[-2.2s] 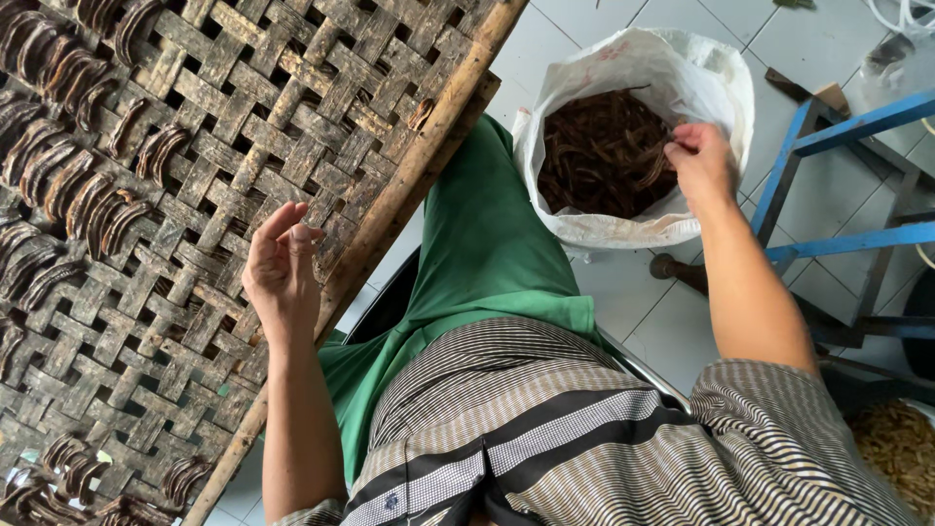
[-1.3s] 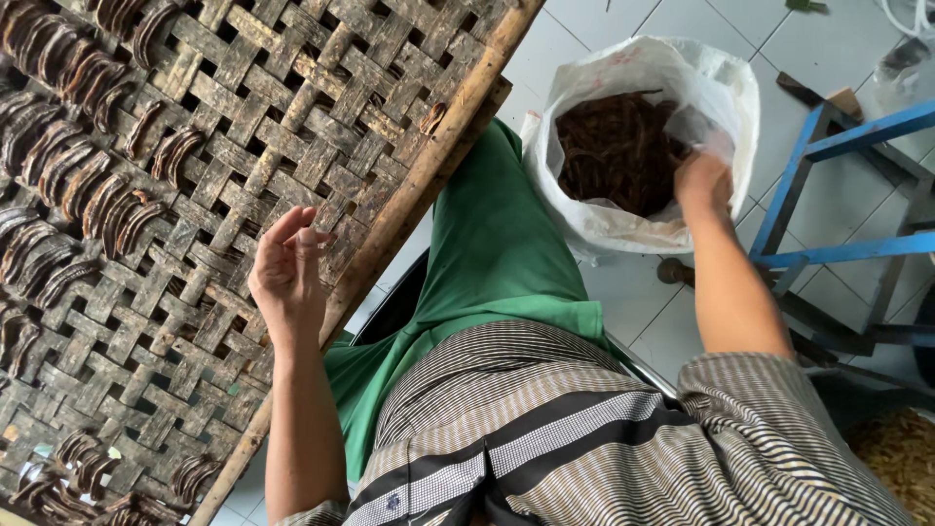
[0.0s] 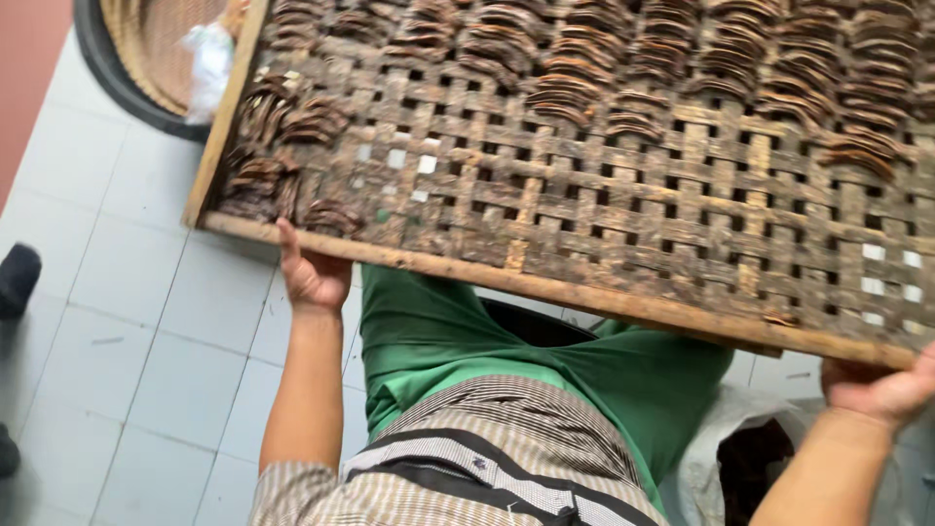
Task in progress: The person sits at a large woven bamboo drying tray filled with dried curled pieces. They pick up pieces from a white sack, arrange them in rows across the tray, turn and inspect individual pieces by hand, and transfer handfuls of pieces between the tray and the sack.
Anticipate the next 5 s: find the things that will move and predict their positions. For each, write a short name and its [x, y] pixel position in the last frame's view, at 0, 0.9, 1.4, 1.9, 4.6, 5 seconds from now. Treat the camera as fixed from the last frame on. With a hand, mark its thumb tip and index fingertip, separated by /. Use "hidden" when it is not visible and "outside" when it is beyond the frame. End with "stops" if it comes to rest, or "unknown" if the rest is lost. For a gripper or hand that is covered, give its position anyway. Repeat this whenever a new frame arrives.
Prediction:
large woven bamboo tray: [584, 117] [524, 164] [496, 171] [454, 182] [463, 205] [463, 205]
handful of dried brown curled pieces: [314, 120] [314, 120] [334, 202] [326, 205] [262, 223] [382, 258]
left hand: [278, 225]/[309, 202] [341, 318]/[369, 309] [327, 175]/[342, 170] [309, 161]/[317, 156] [276, 215]/[287, 205] [397, 263]/[411, 261]

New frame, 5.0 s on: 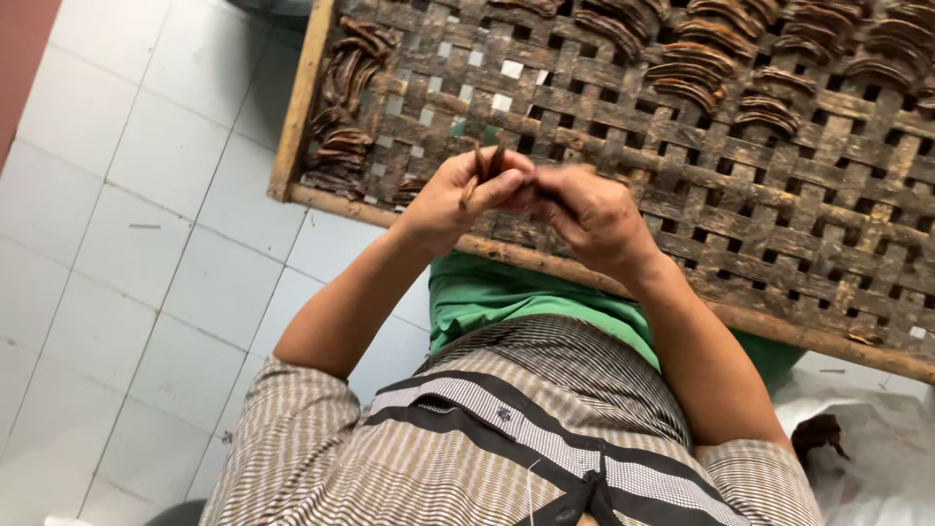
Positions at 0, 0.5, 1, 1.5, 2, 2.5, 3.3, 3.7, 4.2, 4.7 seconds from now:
handful of dried brown curled pieces: [497, 168] [570, 191] [627, 209] [660, 208] [656, 209] [659, 209] [571, 213] [599, 206] [599, 205] [610, 208]
left hand: [516, 177]/[529, 177] [619, 200]/[620, 158] [571, 138]/[590, 77] [353, 38]/[373, 29] [353, 41]/[366, 32] [342, 19]/[355, 16] [540, 161]/[546, 140] [574, 181]/[574, 175] [580, 179]/[587, 154] [486, 104]/[500, 85]
right hand: [538, 205]/[538, 176] [630, 195]/[611, 163] [670, 174]/[625, 169] [717, 179]/[662, 182] [696, 179]/[660, 182] [696, 182]/[663, 181] [563, 215]/[558, 205] [603, 178]/[595, 179] [580, 202]/[580, 195] [603, 176]/[594, 175]

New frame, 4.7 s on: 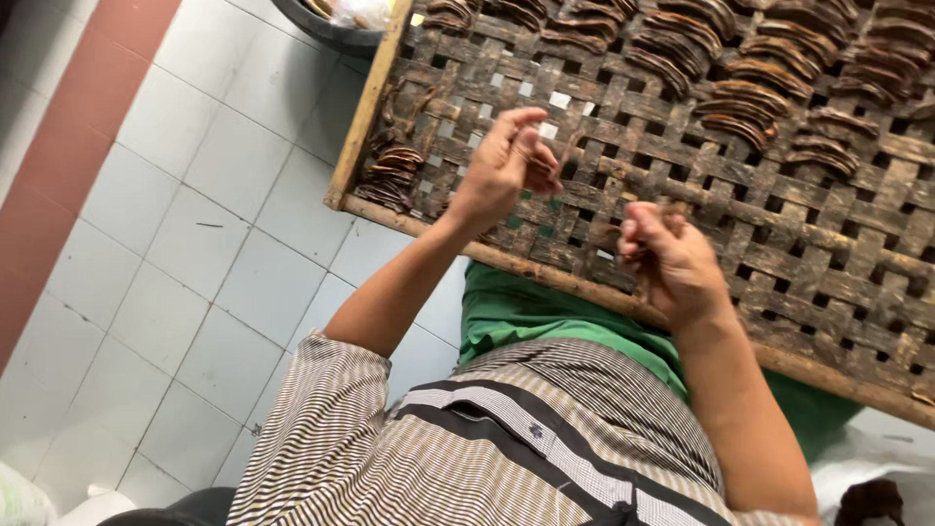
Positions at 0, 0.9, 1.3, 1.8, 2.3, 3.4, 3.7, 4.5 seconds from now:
white sack of dried pieces: [874, 482] [874, 482] [874, 482] [874, 482] [874, 482] [874, 482] outside outside
handful of dried brown curled pieces: [653, 241] [586, 257] [633, 252] [716, 239] [722, 244] [806, 524] hidden hidden
left hand: [532, 132]/[547, 114] [448, 101]/[439, 74] [414, 100]/[417, 84] [405, 86]/[396, 68] [396, 70]/[391, 61] [837, 434]/[876, 438] [803, 418]/[814, 405] [826, 516]/[832, 512]
right hand: [647, 208]/[638, 207] [591, 261]/[583, 236] [624, 240]/[625, 228] [708, 223]/[711, 207] [721, 216]/[717, 210] [801, 511]/outside outside [880, 502]/[849, 502]

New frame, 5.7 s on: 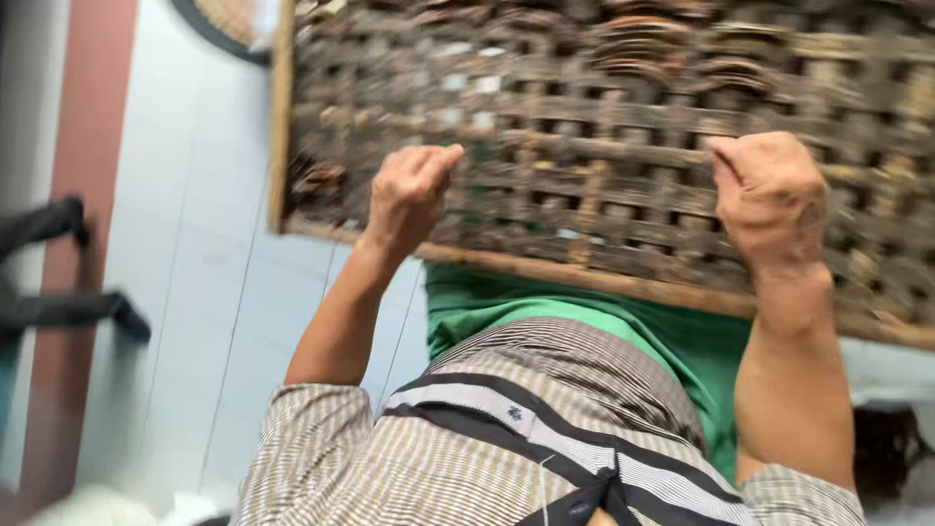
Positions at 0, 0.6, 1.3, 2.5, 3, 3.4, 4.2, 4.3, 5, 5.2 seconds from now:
bundle of dried brown curled pieces: hidden [400, 218] [524, 151] [615, 223] [721, 82] [747, 68] [695, 126] [687, 127] [618, 54] [637, 46]
small stack of dried brown curled pieces: [316, 184] [316, 184] [316, 184] [338, 190] [337, 207] [333, 208] [331, 217] stops
left hand: [446, 175]/[457, 153] [396, 211]/[395, 202] [393, 224]/[396, 217] [330, 177]/[337, 153] [329, 200]/[338, 180] [323, 210]/[334, 198] [320, 217]/[327, 205] [317, 215]/[328, 204] [313, 211]/[327, 198] [320, 218]/[322, 206]
right hand: [718, 162]/[717, 153] [495, 191]/[499, 182] [527, 163]/[526, 162] [629, 197]/[624, 189] [759, 70]/[736, 51] [778, 62]/[771, 54] [720, 125]/[719, 104] [714, 127]/[715, 108] [644, 50]/[633, 39] [668, 49]/[658, 29]

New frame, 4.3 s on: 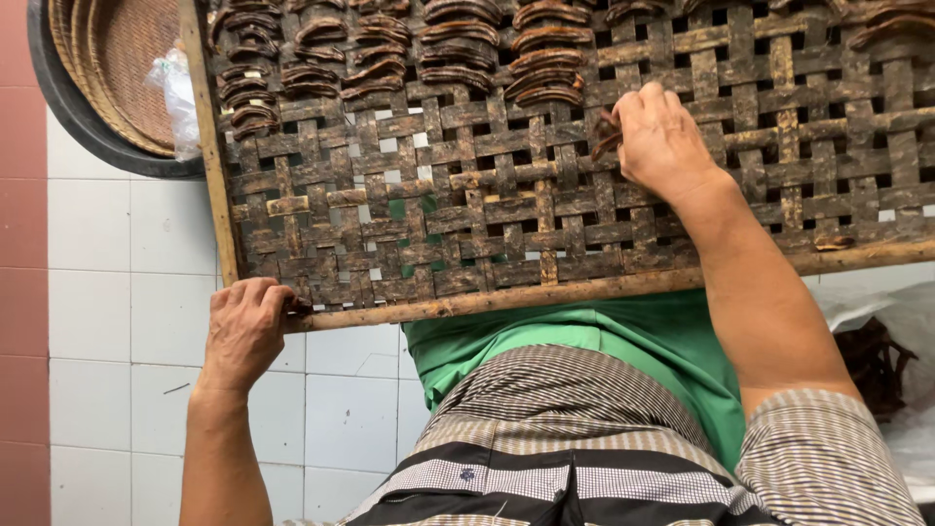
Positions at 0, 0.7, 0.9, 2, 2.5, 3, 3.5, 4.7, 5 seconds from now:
bundle of dried brown curled pieces: [608, 134] [530, 89] [545, 79] [536, 90] [532, 57] [479, 174] [521, 205] [541, 225] [549, 250]
small stack of dried brown curled pieces: [294, 307] [293, 301] [292, 306] [261, 316] [219, 320] [404, 217] [484, 226] [494, 250] [510, 267]
left hand: [278, 308]/[287, 293] [273, 305]/[285, 288] [282, 310]/[282, 298] [267, 319]/[267, 310] [212, 315]/[208, 312] [391, 214]/[388, 201] [488, 223]/[490, 214] [514, 259]/[508, 229] [525, 290]/[531, 257]
right hand: [630, 129]/[626, 112] [550, 78]/[537, 71] [570, 73]/[556, 58] [560, 78]/[546, 67] [555, 43]/[540, 34] [457, 202]/[461, 177] [508, 238]/[500, 211] [536, 262]/[518, 233] [547, 292]/[526, 266]

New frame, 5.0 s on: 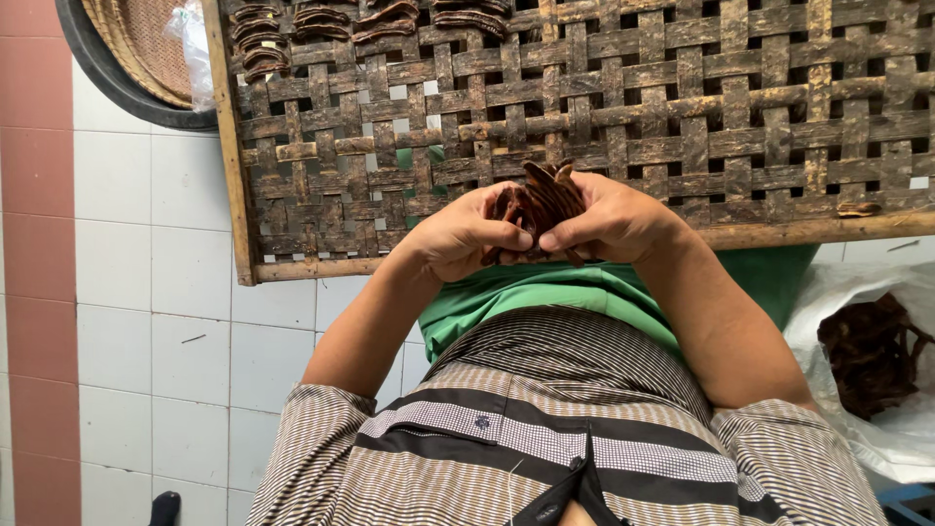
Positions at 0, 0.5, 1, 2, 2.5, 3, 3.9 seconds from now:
bundle of dried brown curled pieces: [552, 199] [595, 188] [592, 179] [625, 177] [637, 156] [671, 171] [929, 361]
small stack of dried brown curled pieces: [511, 213] [514, 201] [528, 173] [547, 193] [553, 169] [612, 173] hidden
left hand: [525, 239]/[534, 208] [524, 181]/[531, 174] [560, 176]/[562, 161] [555, 173]/[560, 168] [548, 155]/[556, 142] [613, 134]/[641, 119] [905, 367]/[920, 317]
right hand: [548, 241]/[528, 217] [579, 211]/[566, 185] [575, 192]/[574, 177] [614, 172]/[618, 157] [629, 159]/[639, 132] [654, 185]/[672, 154] [887, 379]/[928, 380]

